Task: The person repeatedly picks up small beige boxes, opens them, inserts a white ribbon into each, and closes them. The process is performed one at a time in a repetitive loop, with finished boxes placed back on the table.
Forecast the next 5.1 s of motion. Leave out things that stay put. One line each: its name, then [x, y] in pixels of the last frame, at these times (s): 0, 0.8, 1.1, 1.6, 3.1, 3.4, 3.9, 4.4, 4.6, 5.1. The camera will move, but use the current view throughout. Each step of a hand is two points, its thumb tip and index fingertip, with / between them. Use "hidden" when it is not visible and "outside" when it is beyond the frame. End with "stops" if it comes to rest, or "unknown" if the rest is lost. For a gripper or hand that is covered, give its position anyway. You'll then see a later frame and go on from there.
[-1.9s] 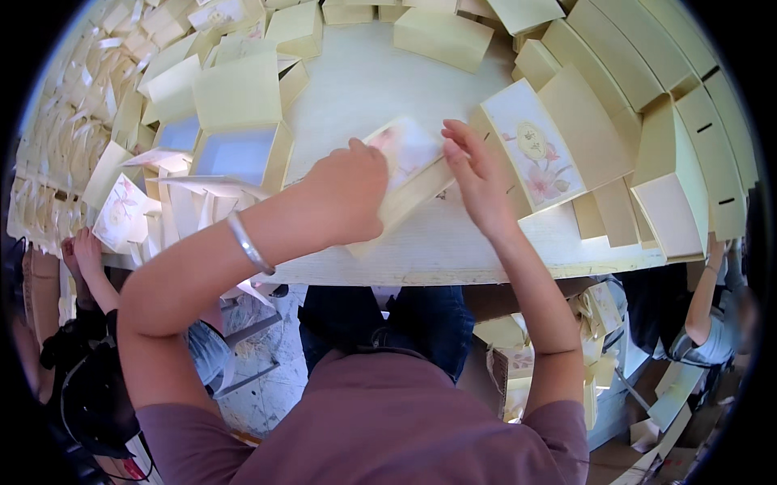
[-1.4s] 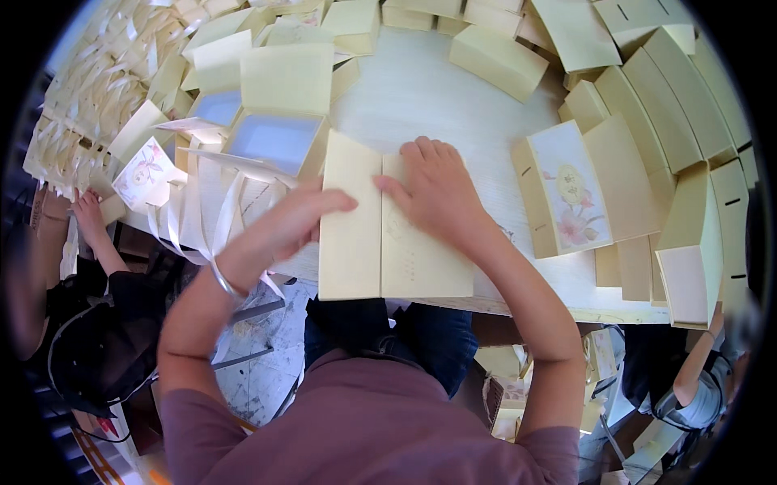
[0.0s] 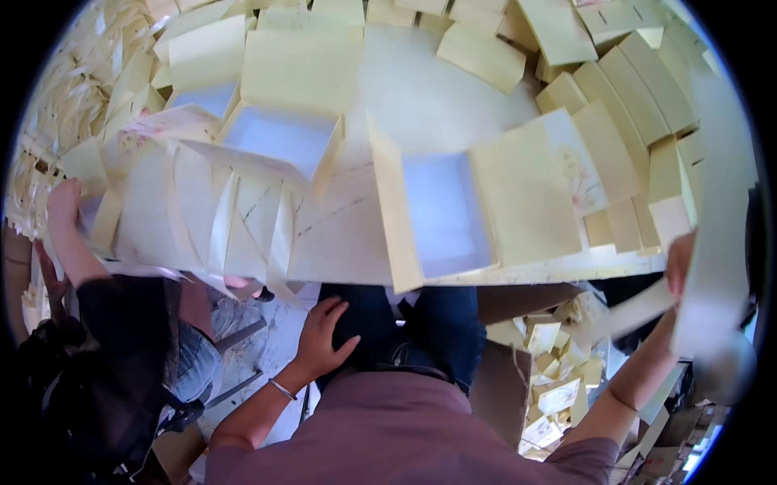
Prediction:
beige floral gift box: [444, 213] [444, 213] [444, 213] [444, 213] [475, 233] [487, 235] [449, 239] [462, 215] [468, 214] [468, 212]
white satin ribbon: [680, 297] [482, 328] [499, 295] [532, 332] [484, 282] [482, 285] [495, 270] [618, 194] [686, 175] [612, 218]
left hand: [353, 334]/[345, 305] [481, 396]/[484, 372] [506, 375]/[507, 347] [493, 357]/[481, 365] [394, 276]/[339, 167] [406, 275]/[340, 168] [408, 241]/[403, 224] [368, 186]/[378, 188] [367, 175]/[384, 178] [379, 151]/[383, 157]
right hand: [701, 270]/[683, 250] [480, 337]/[470, 310] [552, 319]/[550, 300] [598, 298]/[618, 277] [433, 214]/[439, 219] [422, 213]/[423, 217] [414, 209]/[415, 219] [682, 183]/[655, 125] unknown

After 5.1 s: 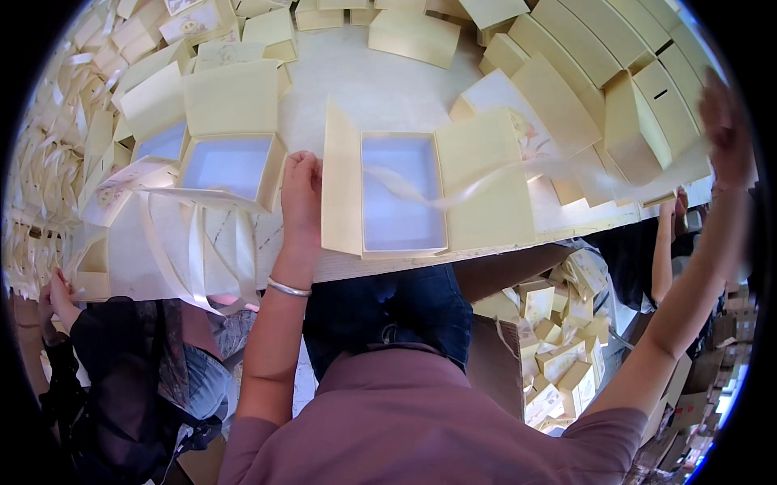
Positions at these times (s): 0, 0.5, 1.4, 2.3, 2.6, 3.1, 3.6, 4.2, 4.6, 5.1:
beige floral gift box: [402, 194] [402, 194] [385, 193] [372, 186] [407, 189] [398, 191] [287, 54] [169, 133] [180, 125] [180, 125]
beige floral gift box: [413, 38] [413, 38] [413, 38] [413, 38] [413, 38] [413, 38] [413, 38] [413, 38] [411, 34] [397, 49]
white satin ribbon: [546, 167] [483, 245] [517, 209] [392, 219] [317, 272] [346, 304] [230, 304] [162, 231] stops
left hand: [313, 156]/[318, 161] [321, 215]/[320, 203] [352, 269]/[345, 245] [288, 215]/[301, 200] [229, 310]/[230, 308] [305, 328]/[303, 327] [204, 335]/[198, 339] [175, 328]/[176, 327] [180, 340]/[172, 335] [333, 327]/[322, 320]

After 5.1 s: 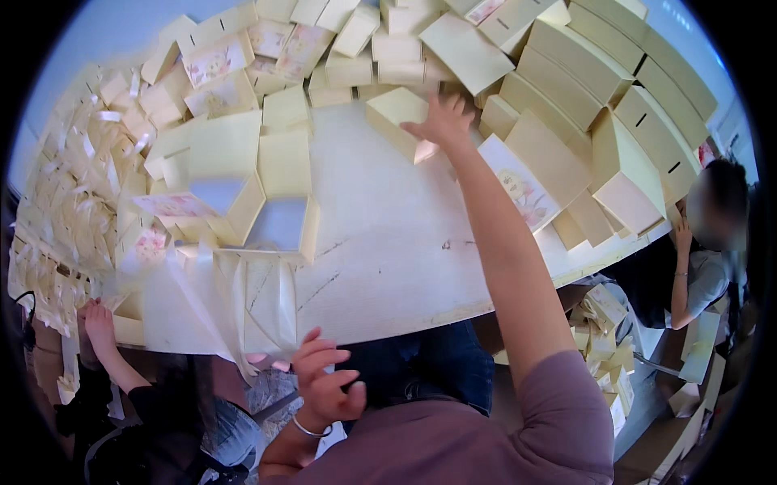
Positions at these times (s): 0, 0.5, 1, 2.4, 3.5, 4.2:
beige floral gift box: [403, 122] [382, 225] [404, 272] [411, 271] [422, 262] [422, 262]
white satin ribbon: hidden hidden hidden [410, 273] [492, 295] [553, 306]
left hand: [361, 380]/[351, 374] [382, 305]/[346, 260] [405, 314]/[401, 264] [344, 300]/[350, 286] [429, 307]/[436, 294] [399, 401]/[408, 397]
right hand: [403, 131]/[429, 100] [426, 221]/[417, 198] [447, 290]/[450, 256] [518, 248]/[498, 243] [546, 254]/[524, 259] [623, 292]/[605, 259]

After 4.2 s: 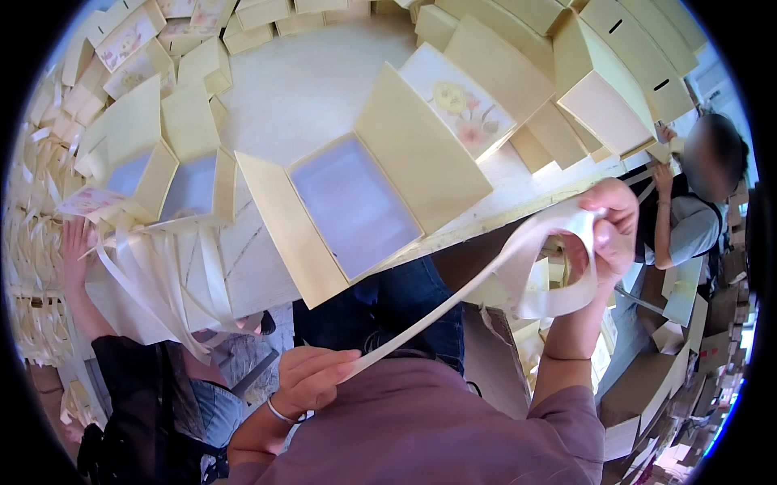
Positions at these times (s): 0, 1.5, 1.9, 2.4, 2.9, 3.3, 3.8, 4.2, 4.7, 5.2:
beige floral gift box: [354, 206] [359, 215] [347, 214] [336, 209] [332, 194] [353, 184] stops
white satin ribbon: [522, 249] [395, 268] [408, 256] [391, 257] [465, 155] [506, 149] [521, 198] [403, 282] [394, 244] [395, 57]
left hand: [345, 366]/[351, 363] [284, 233]/[267, 195] [269, 274]/[264, 239] [243, 247]/[251, 225] [258, 201]/[266, 195] [249, 196]/[261, 189] [259, 176]/[268, 179] [266, 215]/[252, 186] [294, 196]/[280, 192] [232, 214]/[227, 194]
right hand: [616, 237]/[591, 191] [328, 162]/[323, 167] [336, 192]/[339, 198] [310, 204]/[314, 207] [572, 179]/[526, 110] [683, 191]/[672, 152] unknown

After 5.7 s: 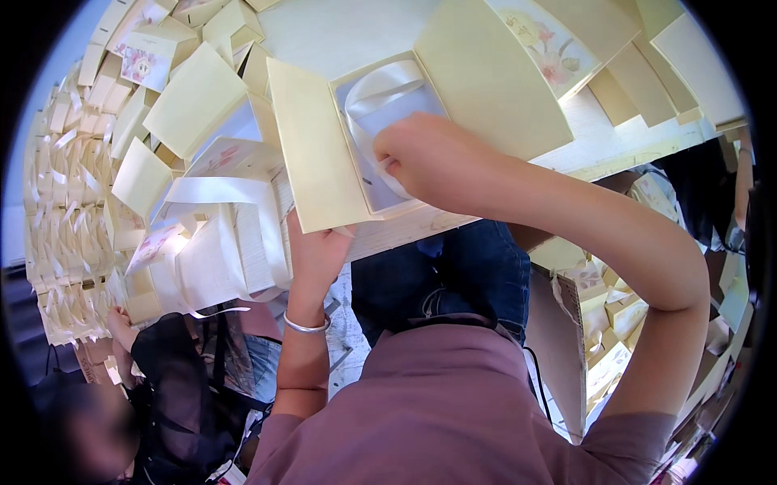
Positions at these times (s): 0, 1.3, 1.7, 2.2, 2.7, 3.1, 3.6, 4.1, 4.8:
beige floral gift box: [391, 136] [410, 134] [409, 132] [415, 129] [473, 126] [341, 225] [184, 217] [185, 222] [178, 245]
beige floral gift box: [227, 143] [227, 143] [227, 143] [227, 143] [227, 143] [227, 143] [227, 143] [224, 123] [189, 173]
white satin ribbon: [370, 109] [388, 109] [392, 118] [385, 106] [360, 315] [335, 337] [250, 288] [185, 296] [185, 296]
left hand: [352, 207]/[347, 188] [381, 199]/[362, 173] [395, 207]/[385, 189] [366, 213]/[362, 209] [294, 376]/[301, 377] [282, 362]/[286, 367] [243, 356]/[246, 354] [263, 285]/[237, 283] [202, 275]/[174, 294]
right hand: [397, 165]/[403, 167] [434, 215]/[429, 177] [438, 212]/[432, 181] [445, 211]/[437, 170] [527, 212]/[530, 194] [443, 254]/[426, 235] [233, 232]/[228, 219] [253, 83]/[258, 52] [230, 99]/[218, 75]

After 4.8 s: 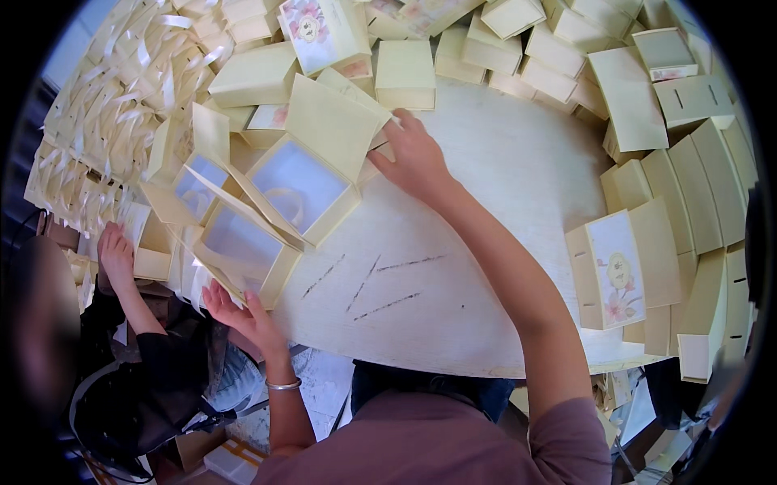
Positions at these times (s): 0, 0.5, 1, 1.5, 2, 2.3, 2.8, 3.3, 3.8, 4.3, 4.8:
beige gift box with slots: [362, 112] [456, 151] [499, 294] [535, 198] [546, 178] stops
beige floral gift box: [325, 36] [325, 36] [325, 36] [325, 36] [325, 36] [365, 120] [467, 291] [471, 300] [485, 332] [511, 314] [516, 309]
white satin ribbon: hidden hidden hidden hidden hidden hidden hidden hidden [467, 322] [467, 322] [498, 318]
left hand: [250, 292]/[206, 289] [256, 313]/[203, 319] [442, 318]/[442, 273] [432, 303]/[426, 254] [413, 294]/[417, 275] [397, 287]/[400, 273] [438, 280]/[429, 223] [461, 263]/[469, 193] [375, 328]/[383, 262] [436, 321]/[431, 263] [471, 324]/[472, 251]
right hand: [379, 152]/[383, 120] [521, 157]/[515, 155] [588, 300]/[579, 287] [605, 212]/[594, 210] [439, 192]/[427, 160] [398, 148]/[392, 130] [491, 318]/[504, 284] [477, 342]/[486, 314] [520, 378]/[520, 356] [612, 382]/[616, 371] [501, 284]/[500, 279]

